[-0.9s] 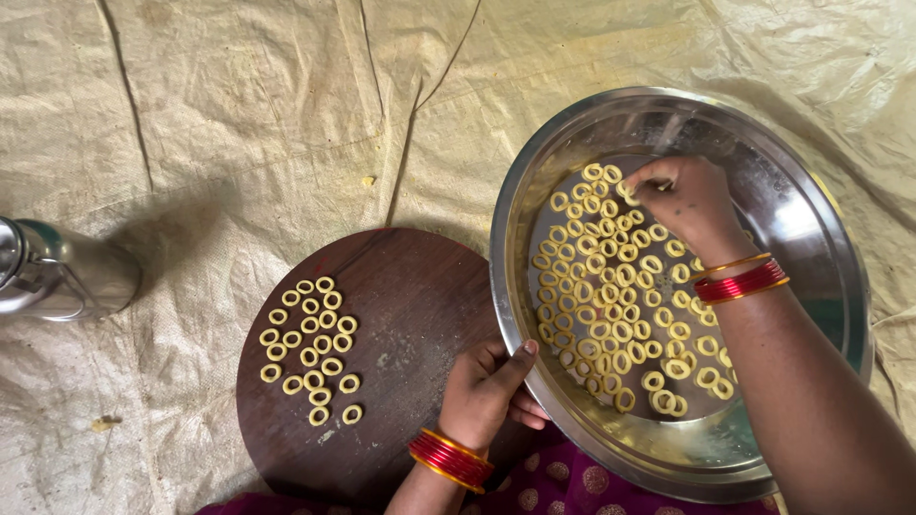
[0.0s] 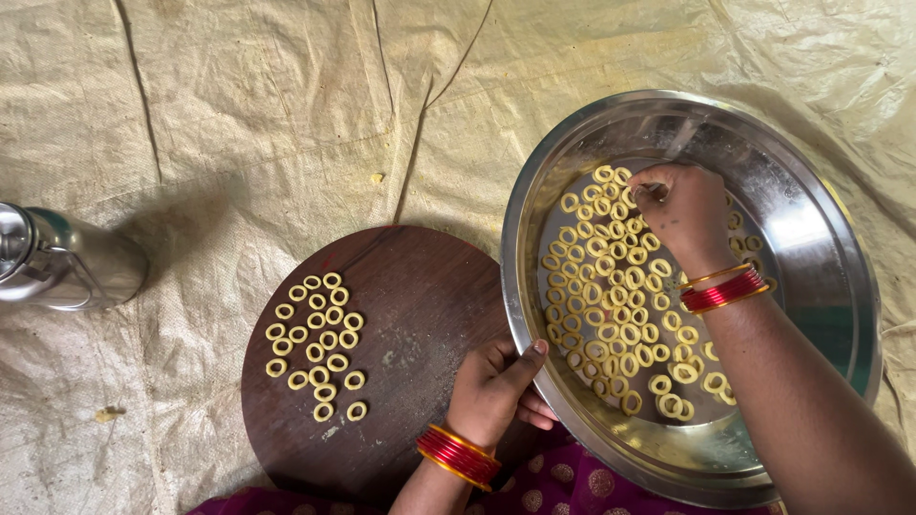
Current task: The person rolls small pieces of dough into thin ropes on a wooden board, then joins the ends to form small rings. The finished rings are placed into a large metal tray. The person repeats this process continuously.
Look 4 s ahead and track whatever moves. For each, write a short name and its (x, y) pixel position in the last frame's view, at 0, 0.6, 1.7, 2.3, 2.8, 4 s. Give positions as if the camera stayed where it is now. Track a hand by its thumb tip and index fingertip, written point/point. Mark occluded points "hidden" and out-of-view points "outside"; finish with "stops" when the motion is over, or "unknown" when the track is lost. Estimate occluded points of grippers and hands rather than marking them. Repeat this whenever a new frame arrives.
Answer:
small dough ring: (332, 280) (332, 280) (441, 222) (657, 205) hidden hidden
small dough ring: (339, 296) (339, 296) (339, 296) (339, 296) (339, 296) (437, 225)
left hand: (537, 343)/(550, 364) (550, 342)/(559, 369) (536, 358)/(544, 352) (531, 335)/(514, 303) (540, 330)/(513, 304) (524, 332)/(542, 337)
right hand: (638, 191)/(633, 183) (456, 239)/(439, 221) (460, 225)/(460, 202) (669, 200)/(669, 194) (640, 177)/(641, 165) (460, 228)/(458, 206)

